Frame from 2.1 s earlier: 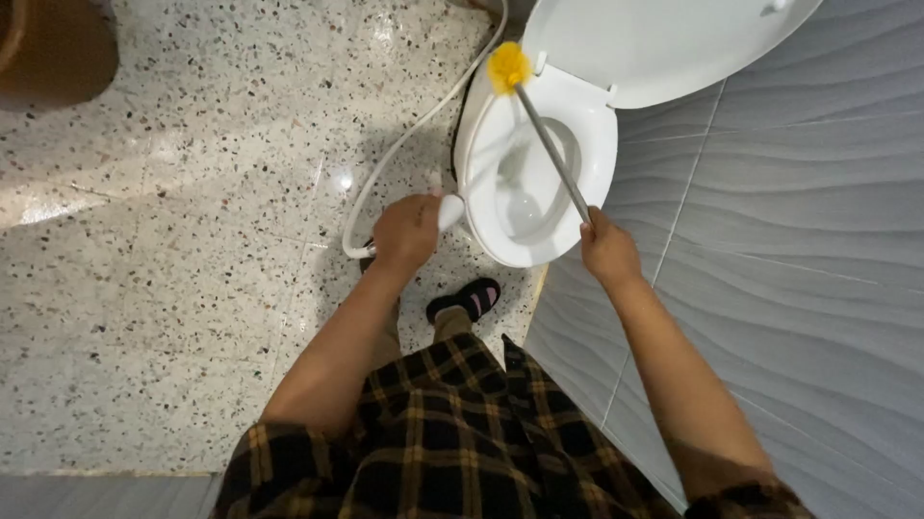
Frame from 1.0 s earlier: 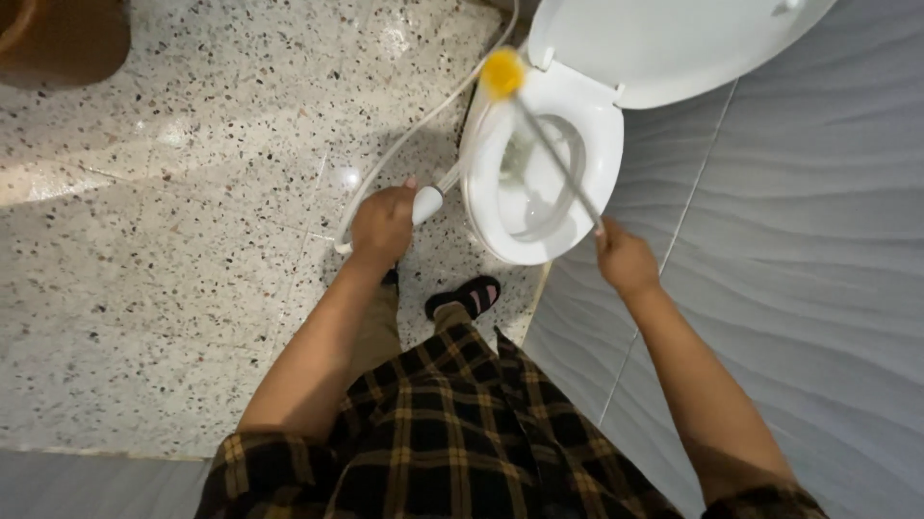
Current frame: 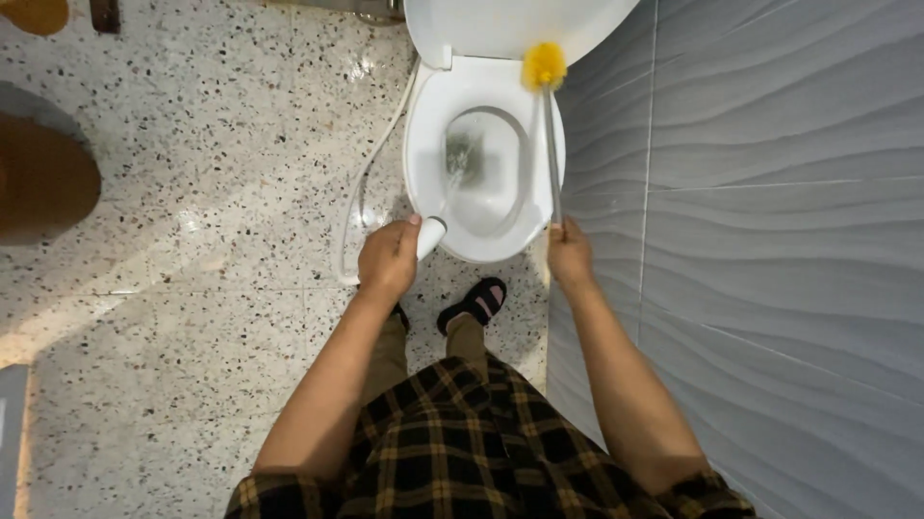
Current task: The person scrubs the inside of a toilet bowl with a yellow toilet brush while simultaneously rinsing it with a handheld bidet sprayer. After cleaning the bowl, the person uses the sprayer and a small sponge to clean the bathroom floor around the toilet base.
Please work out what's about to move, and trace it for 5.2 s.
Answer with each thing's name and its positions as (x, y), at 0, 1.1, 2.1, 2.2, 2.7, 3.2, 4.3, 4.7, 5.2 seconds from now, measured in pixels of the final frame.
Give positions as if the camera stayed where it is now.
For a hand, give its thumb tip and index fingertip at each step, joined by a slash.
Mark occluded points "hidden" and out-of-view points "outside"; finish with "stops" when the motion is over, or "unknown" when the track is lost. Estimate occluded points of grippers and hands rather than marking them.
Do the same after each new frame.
yellow toilet brush with metal handle: (552, 138) (563, 163) (477, 253) (481, 240) (466, 296) (519, 313) (570, 313) (510, 347) (410, 252)
white handheld bidet sprayer: (429, 236) (395, 244) (321, 224) (349, 232) (453, 305) (460, 304) (413, 338) (402, 312) (201, 230)
left hand: (415, 217)/(419, 246) (370, 223)/(388, 256) (283, 205)/(320, 225) (343, 231)/(343, 239) (455, 285)/(435, 303) (461, 285)/(446, 303) (406, 327)/(402, 341) (399, 300)/(386, 318) (163, 212)/(203, 239)
right hand: (555, 226)/(556, 219) (567, 248)/(563, 250) (513, 347)/(517, 332) (506, 332)/(512, 322) (506, 396)/(507, 379) (548, 412)/(551, 392) (585, 407)/(588, 388) (531, 436)/(532, 426) (440, 327)/(449, 331)

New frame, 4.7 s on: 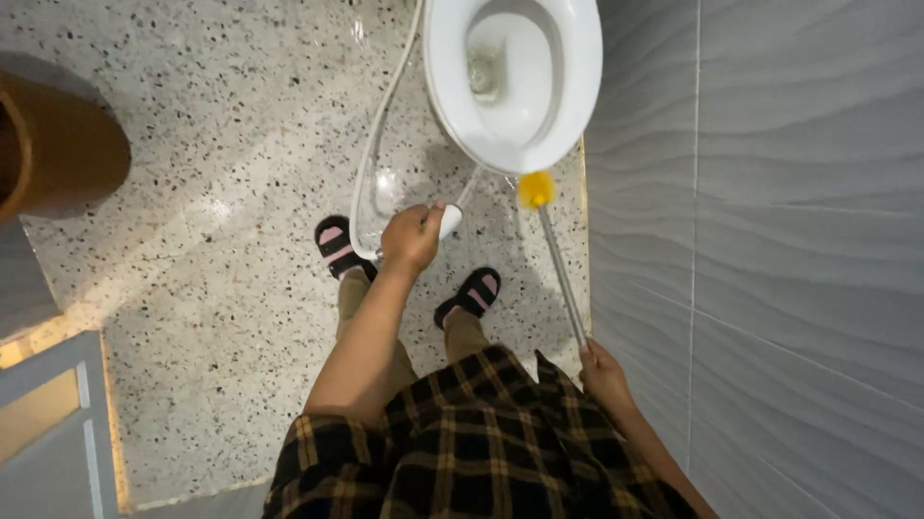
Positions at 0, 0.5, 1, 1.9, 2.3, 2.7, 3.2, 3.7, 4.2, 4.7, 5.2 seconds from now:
yellow toilet brush with metal handle: (557, 262) (446, 166) (435, 108) outside outside (396, 46) (410, 19) (416, 24) (446, 142) (443, 119) (540, 149)
white handheld bidet sprayer: (448, 221) (237, 143) (257, 144) (283, 80) (287, 72) (284, 72) (283, 67) (267, 104) (276, 119) (347, 139) (450, 176)
left hand: (444, 205)/(431, 231) (198, 124)/(240, 156) (226, 115)/(262, 161) (232, 57)/(291, 109) (230, 49)/(295, 98) (227, 47)/(300, 101) (236, 35)/(298, 97) (215, 66)/(277, 126) (236, 78)/(279, 135) (326, 110)/(341, 147) (436, 143)/(437, 180)
right hand: (587, 346)/(587, 339) (487, 236)/(495, 244) (490, 144)/(513, 147) outside outside outside (461, 6)/(473, 7) (478, 67)/(493, 71) (501, 184)/(517, 181) (494, 200)/(508, 196) (564, 248)/(567, 241)

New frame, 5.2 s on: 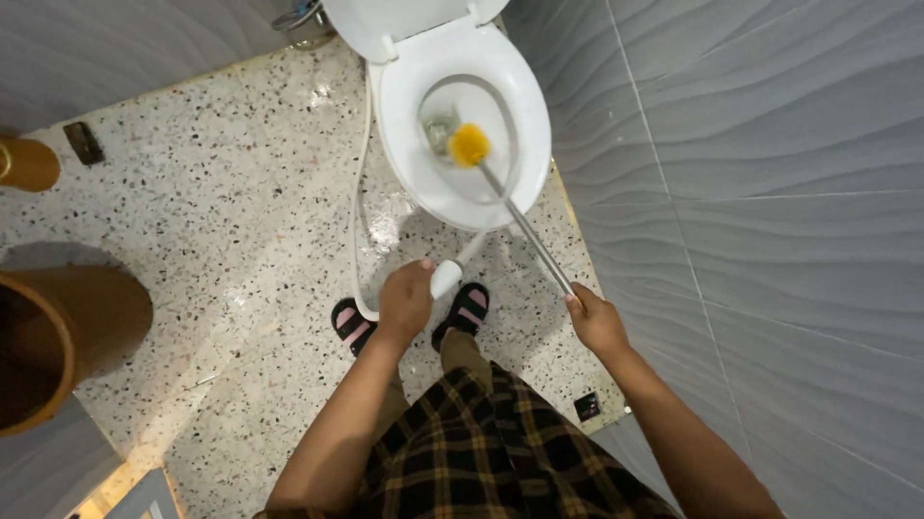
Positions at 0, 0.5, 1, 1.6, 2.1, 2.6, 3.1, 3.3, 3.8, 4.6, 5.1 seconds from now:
yellow toilet brush with metal handle: (517, 215) (542, 240) (576, 183) (561, 182) (563, 221) (534, 229) (532, 143) (506, 176) (453, 175) (467, 182) (445, 111)
white handheld bidet sprayer: (445, 278) (502, 261) (466, 237) (464, 245) (500, 256) (449, 247) (441, 235) (390, 210) (351, 181) (338, 186) (355, 194)
left hand: (424, 257)/(434, 282) (482, 249)/(496, 266) (434, 219)/(460, 234) (435, 232)/(457, 249) (481, 233)/(489, 266) (444, 246)/(443, 258) (418, 221)/(429, 244) (363, 189)/(379, 217) (317, 155)/(345, 187) (306, 159)/(332, 194) (328, 171)/(348, 200)
right hand: (566, 300)/(566, 289) (592, 315)/(590, 303) (607, 274)/(610, 264) (602, 263)/(601, 251) (628, 283)/(627, 271) (585, 299)/(585, 286) (589, 191)/(587, 178) (546, 221)/(550, 217) (496, 216)/(503, 215) (514, 209)/(524, 214) (467, 135)/(490, 159)

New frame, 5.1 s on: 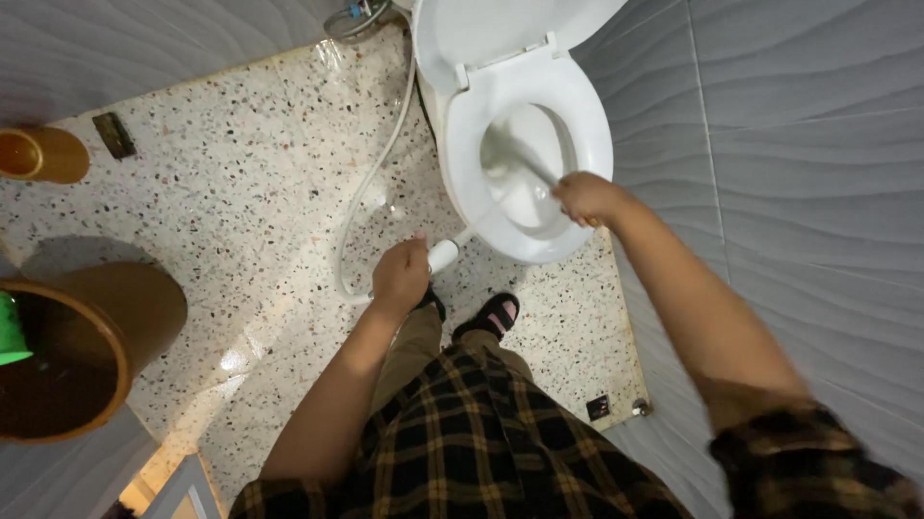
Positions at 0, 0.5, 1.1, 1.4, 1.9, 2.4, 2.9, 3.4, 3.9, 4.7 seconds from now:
yellow toilet brush with metal handle: (530, 166) (556, 223) (587, 235) (538, 211) (536, 161) (527, 191) (572, 204) (591, 245) (580, 269) (617, 317)
white handheld bidet sprayer: (440, 255) (444, 255) (464, 262) (470, 264) (455, 271) (457, 272) (457, 264) (495, 286) (521, 300) (602, 320)
left hand: (419, 236)/(428, 255) (422, 233)/(433, 258) (448, 247)/(455, 268) (450, 241)/(457, 265) (436, 258)/(442, 265) (437, 254)/(444, 274) (434, 245)/(447, 265) (479, 258)/(477, 297) (510, 282)/(507, 303) (602, 302)/(580, 318)
right hand: (551, 193)/(572, 220) (561, 253)/(565, 255) (635, 262)/(642, 263) (577, 252)/(578, 249) (570, 217)/(572, 209) (561, 240)/(563, 234) (590, 269)/(591, 256) (648, 282)/(643, 271) (626, 316)/(617, 295) (656, 403)/(646, 389)

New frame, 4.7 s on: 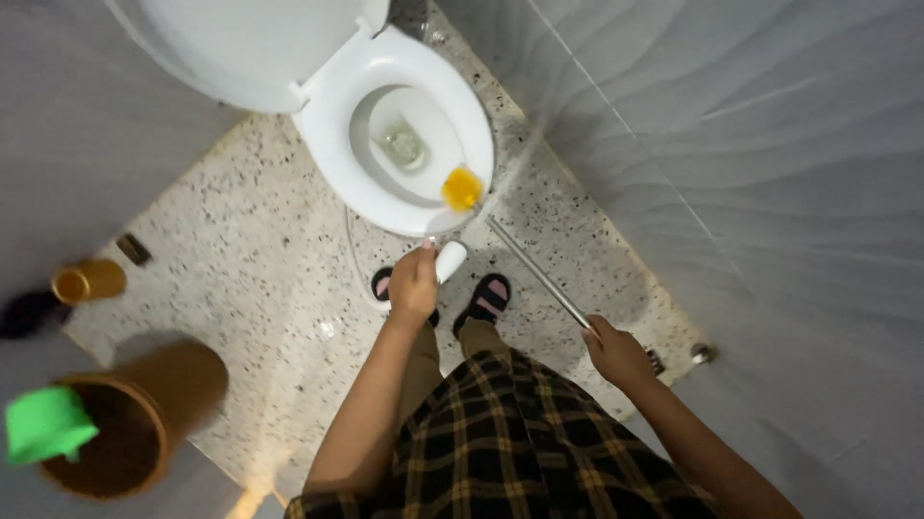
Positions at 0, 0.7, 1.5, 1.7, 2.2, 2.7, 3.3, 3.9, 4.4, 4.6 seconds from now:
yellow toilet brush with metal handle: (521, 255) (540, 192) (543, 224) (520, 255) (429, 261) (406, 279) (408, 270) (348, 224) (362, 121) (367, 123)
white handheld bidet sprayer: (449, 261) (474, 257) (422, 284) (391, 295) (290, 302) (295, 313) (232, 287) (195, 302) (239, 282) (269, 250)
left hand: (425, 242)/(438, 266) (460, 236)/(464, 265) (401, 271)/(414, 295) (372, 282)/(383, 307) (258, 293)/(291, 312) (267, 303)/(295, 318) (190, 284)/(234, 284) (152, 308)/(198, 301) (199, 282)/(245, 276) (227, 251)/(272, 247)
right hand: (586, 332)/(584, 321) (567, 266)/(560, 259) (570, 306)/(571, 299) (550, 350)/(560, 338) (460, 351)/(471, 337) (427, 376)/(440, 359) (420, 354)/(436, 341) (386, 313)/(408, 298) (421, 203)/(436, 189) (424, 207)/(437, 193)

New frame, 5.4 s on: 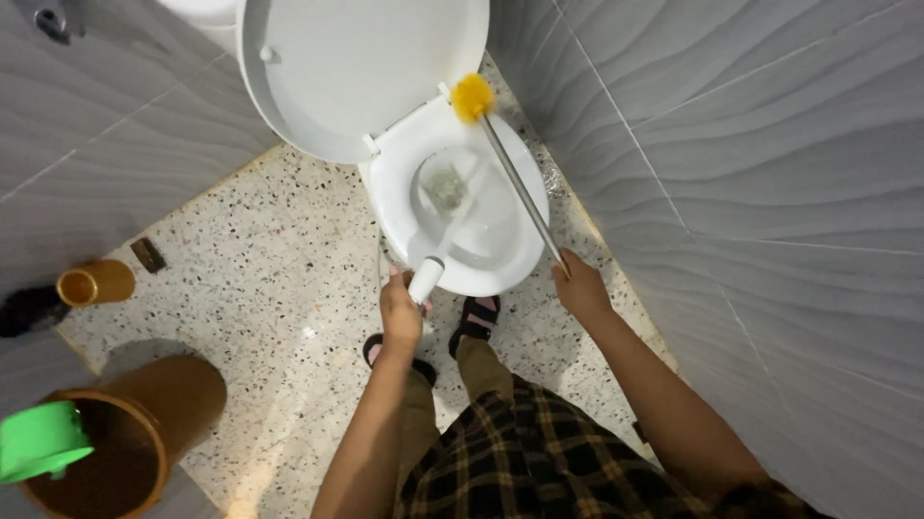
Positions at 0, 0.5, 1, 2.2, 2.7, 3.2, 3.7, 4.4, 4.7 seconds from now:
yellow toilet brush with metal handle: (514, 176) (533, 171) (576, 248) (525, 301) (472, 323) (513, 366) (539, 369) (510, 392) (466, 394)
white handheld bidet sprayer: (424, 280) (391, 268) (443, 274) (417, 340) (341, 400) (338, 393) (378, 402) (363, 385) (347, 388)
left hand: (389, 268)/(422, 279) (348, 255)/(397, 264) (407, 255)/(445, 277) (394, 324)/(411, 351) (315, 392)/(337, 404) (314, 383)/(333, 397) (363, 392)/(373, 405) (341, 371)/(356, 388) (323, 377)/(343, 393)
right hand: (554, 266)/(557, 249) (565, 257)/(566, 247) (595, 345)/(601, 332) (540, 393)/(547, 380) (484, 405)/(489, 391) (512, 469)/(526, 449) (548, 475)/(556, 458) (514, 495)/(521, 478) (490, 497)/(496, 478)

